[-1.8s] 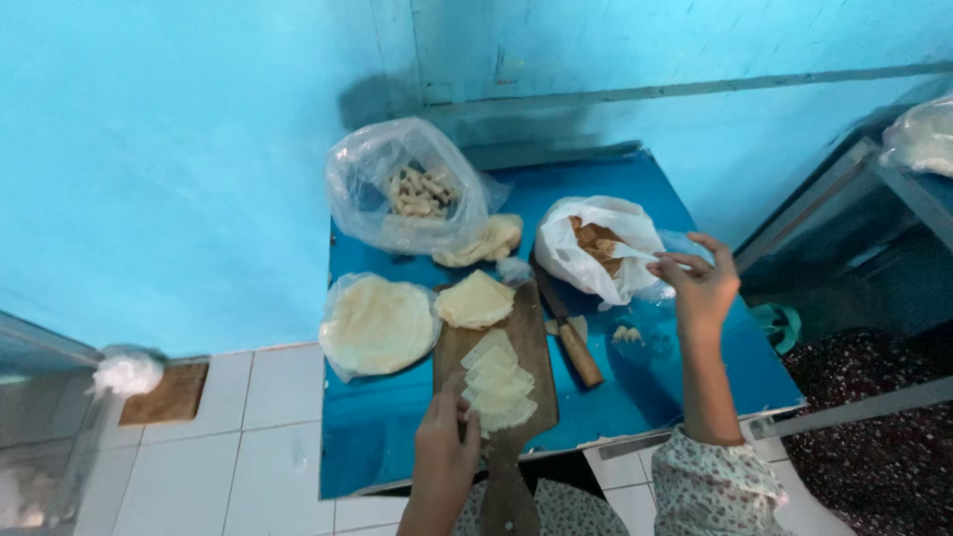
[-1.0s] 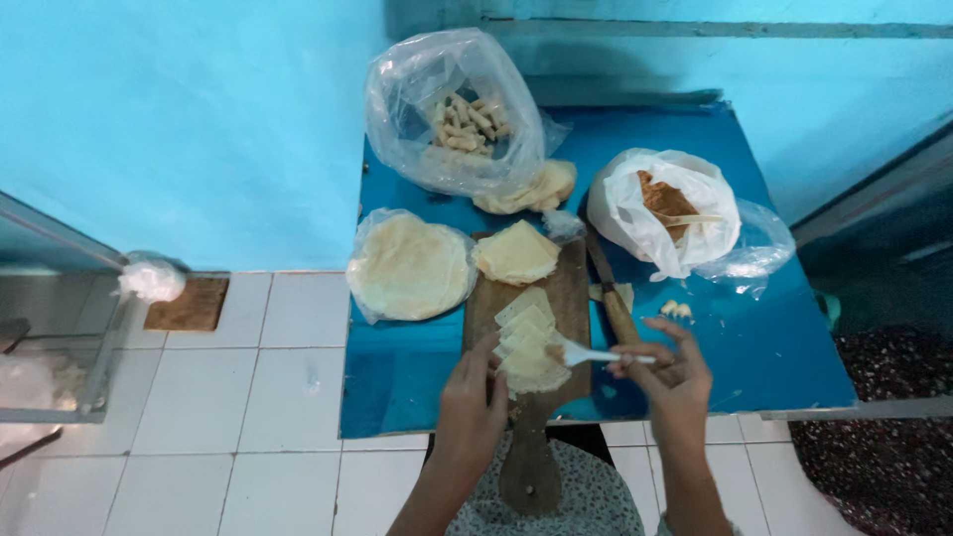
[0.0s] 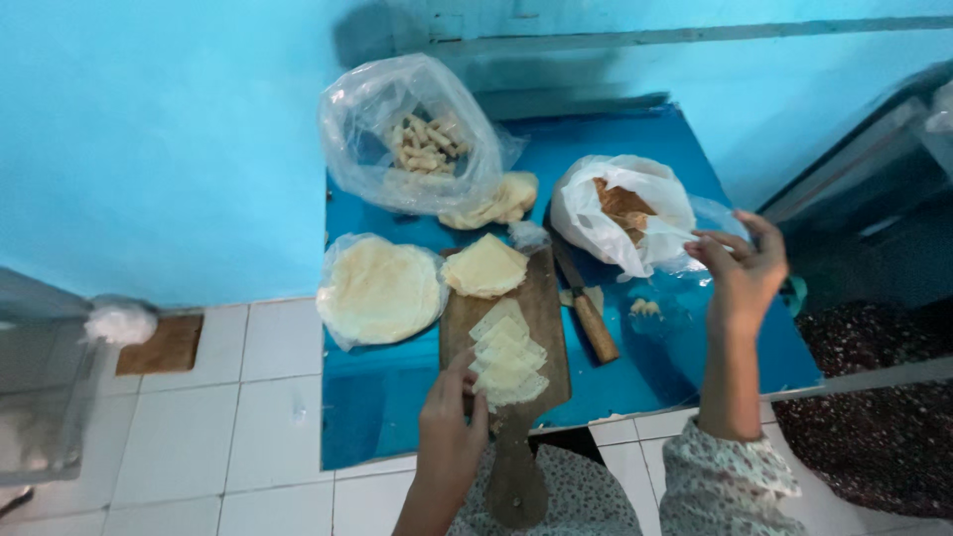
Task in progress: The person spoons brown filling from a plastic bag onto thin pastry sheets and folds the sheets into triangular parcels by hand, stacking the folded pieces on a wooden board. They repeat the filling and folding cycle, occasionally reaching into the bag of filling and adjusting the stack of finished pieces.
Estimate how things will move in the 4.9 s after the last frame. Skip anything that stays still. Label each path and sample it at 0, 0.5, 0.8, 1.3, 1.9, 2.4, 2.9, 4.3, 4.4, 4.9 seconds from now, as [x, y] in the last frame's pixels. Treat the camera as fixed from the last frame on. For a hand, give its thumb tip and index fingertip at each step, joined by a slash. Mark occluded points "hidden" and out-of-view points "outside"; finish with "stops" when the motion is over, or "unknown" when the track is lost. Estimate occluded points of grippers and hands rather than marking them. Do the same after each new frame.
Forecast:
white plastic spoon: [677, 234] [562, 374] [558, 379] [549, 382] [543, 399] [540, 395] [662, 298] [651, 246] stops
left hand: [480, 394]/[470, 352] [482, 394]/[470, 349] [481, 394]/[471, 351] [481, 396]/[472, 350] [482, 400]/[470, 352] [478, 403]/[470, 353] [485, 402]/[468, 350] [500, 397]/[501, 362] [497, 397]/[498, 360] [493, 398]/[493, 358]
right hand: [706, 238]/[739, 212] [587, 370]/[605, 332] [580, 381]/[600, 347] [583, 387]/[603, 351] [577, 402]/[598, 365] [578, 397]/[599, 360] [691, 308]/[731, 303] [535, 386]/[552, 337] [526, 389]/[557, 336] [517, 393]/[542, 367]

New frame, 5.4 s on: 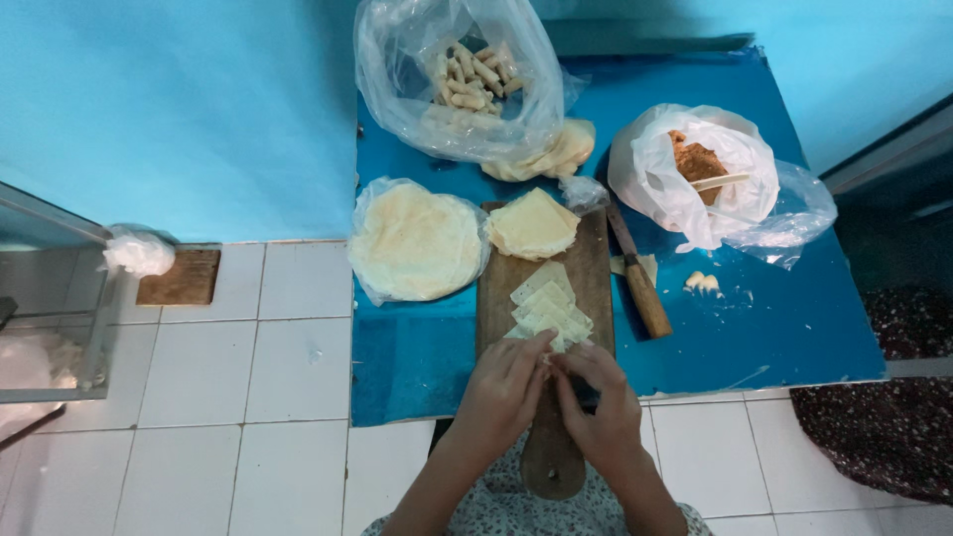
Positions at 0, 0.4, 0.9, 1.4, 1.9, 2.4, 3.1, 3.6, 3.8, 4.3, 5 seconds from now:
thin pastry sheet: [552, 357] [557, 358] [558, 358] [556, 352] [556, 354] [555, 350] [554, 346] [554, 344] [554, 346] [553, 340] [552, 330]
left hand: [544, 367]/[551, 330] [531, 390]/[552, 361] [538, 378]/[548, 358] [544, 385]/[552, 360] [540, 377]/[550, 360] [538, 374]/[548, 359] [544, 370]/[547, 355] [547, 356]/[548, 345] [544, 352]/[548, 344] [541, 339]/[540, 334] [542, 331]/[543, 328]
right hand: [557, 373]/[592, 347] [575, 376]/[573, 353] [571, 380]/[575, 333] [565, 368]/[574, 329] [567, 367]/[569, 327] [565, 358]/[589, 315] [567, 355]/[573, 297] [569, 354]/[566, 318] [566, 346]/[568, 295] [573, 347]/[569, 314] [570, 336]/[563, 310]

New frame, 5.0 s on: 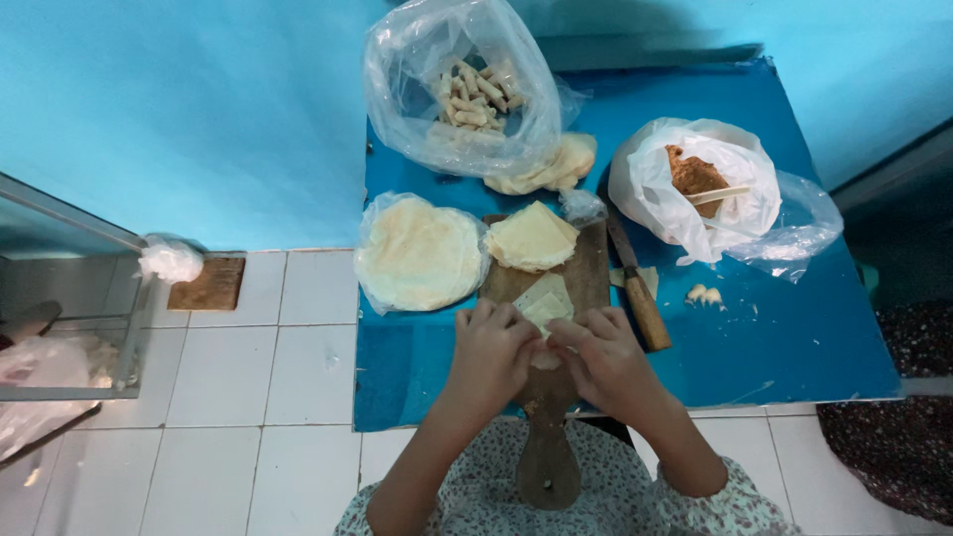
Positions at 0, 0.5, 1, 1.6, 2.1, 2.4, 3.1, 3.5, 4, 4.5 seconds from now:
white plastic spoon: [733, 226] [733, 226] [733, 226] [753, 193] [731, 206] [742, 187] [723, 188] [728, 185] [732, 253] [595, 345]
thin pastry sheet: [543, 344] [544, 335] [555, 343] [477, 83] hidden hidden hidden hidden hidden hidden
left hand: [534, 345]/[535, 342] [534, 341]/[540, 325] [548, 350]/[552, 333] [496, 135]/[486, 66] [537, 349]/[521, 308] [538, 364]/[517, 334] [531, 345]/[525, 336] [527, 350]/[524, 328] [527, 345]/[519, 320] [521, 350]/[512, 312]
right hand: [562, 349]/[553, 324] [558, 341]/[551, 309] [567, 342]/[583, 285] [768, 198]/[802, 169] [731, 209]/[760, 185] [777, 186]/[809, 166] [751, 186]/[793, 151] [752, 187]/[800, 161] [773, 269]/[835, 240] [629, 347]/[653, 310]

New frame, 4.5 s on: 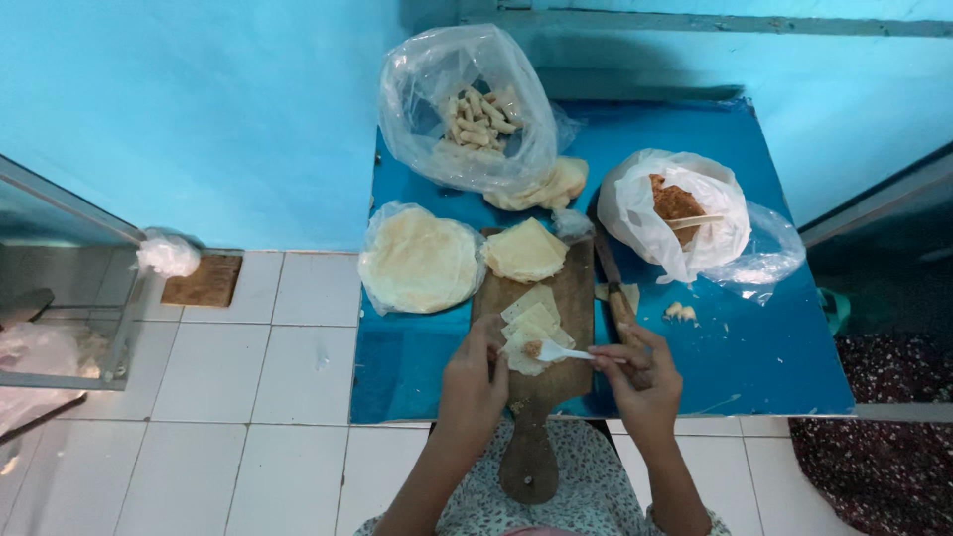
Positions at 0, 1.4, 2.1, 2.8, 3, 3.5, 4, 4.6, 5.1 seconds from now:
white plastic spoon: [572, 354] [553, 362] [697, 217] [704, 219] stops
left hand: [504, 355]/[497, 320] [503, 358]/[490, 316] [519, 371]/[514, 330] [513, 372]/[520, 335] [515, 372]/[520, 339] [512, 374]/[513, 339] [512, 374]/[513, 338] [512, 377]/[519, 360] [516, 377]/[520, 357]
right hand: [602, 357]/[624, 325] [595, 362]/[620, 342] [713, 255]/[758, 232] [558, 357]/[574, 319] [547, 354]/[578, 312] [549, 350]/[579, 313] [531, 363]/[556, 331] [541, 378]/[548, 348] [535, 367]/[537, 325]

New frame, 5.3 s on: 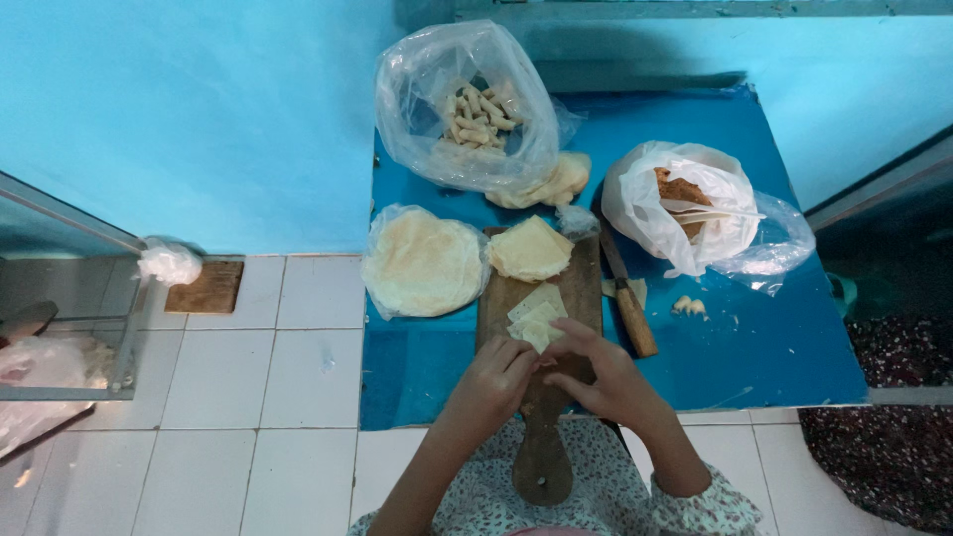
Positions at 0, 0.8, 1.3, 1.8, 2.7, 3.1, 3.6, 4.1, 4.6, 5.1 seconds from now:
thin pastry sheet: [541, 359] [540, 358] [540, 357] [541, 354] [542, 343] [540, 334] [546, 321] [531, 271] hidden hidden
left hand: [530, 376]/[534, 361] [535, 355]/[530, 351] [535, 365]/[534, 357] [534, 354]/[534, 352] [529, 342]/[535, 336] [528, 328]/[528, 322] [537, 334]/[545, 318] [539, 282]/[534, 278] [544, 247]/[541, 200] [536, 347]/[528, 319]
right hand: [554, 375]/[556, 325] [554, 361]/[554, 328] [550, 364]/[553, 321] [555, 359]/[563, 327] [555, 343]/[555, 309] [547, 342]/[555, 320] [559, 326]/[578, 281] [640, 302]/[664, 284] [741, 208]/[774, 186] [742, 205]/[770, 181]

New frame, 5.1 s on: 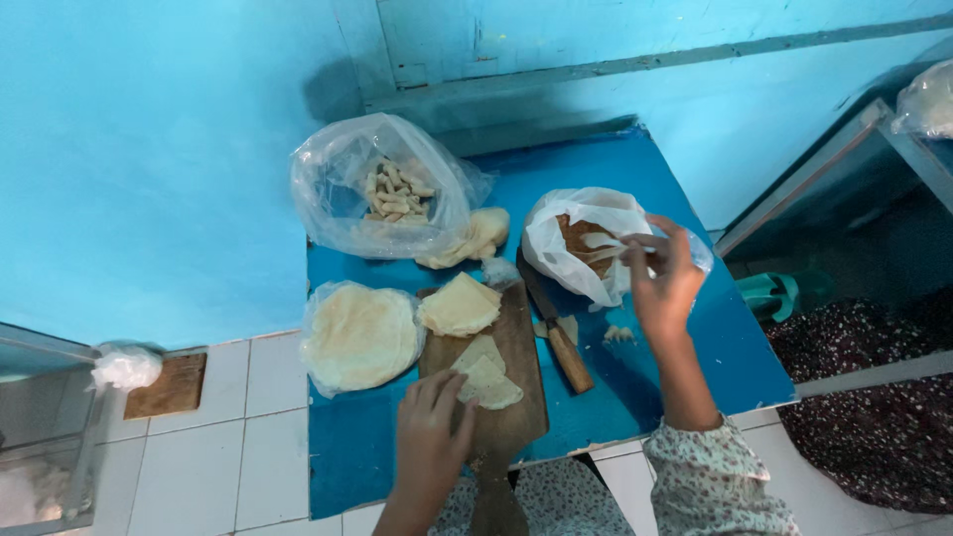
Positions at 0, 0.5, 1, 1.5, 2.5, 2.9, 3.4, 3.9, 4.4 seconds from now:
white plastic spoon: [616, 244] [610, 244] [629, 252] [542, 374] [522, 394] [514, 395] [517, 398] [517, 394] [641, 283]
right hand: [633, 242]/[650, 218] [626, 239]/[647, 220] [662, 258]/[693, 236] [575, 373]/[596, 337] [562, 399]/[584, 360] [555, 402]/[577, 363] [559, 402]/[585, 365] [555, 398]/[578, 360] [675, 291]/[715, 286]

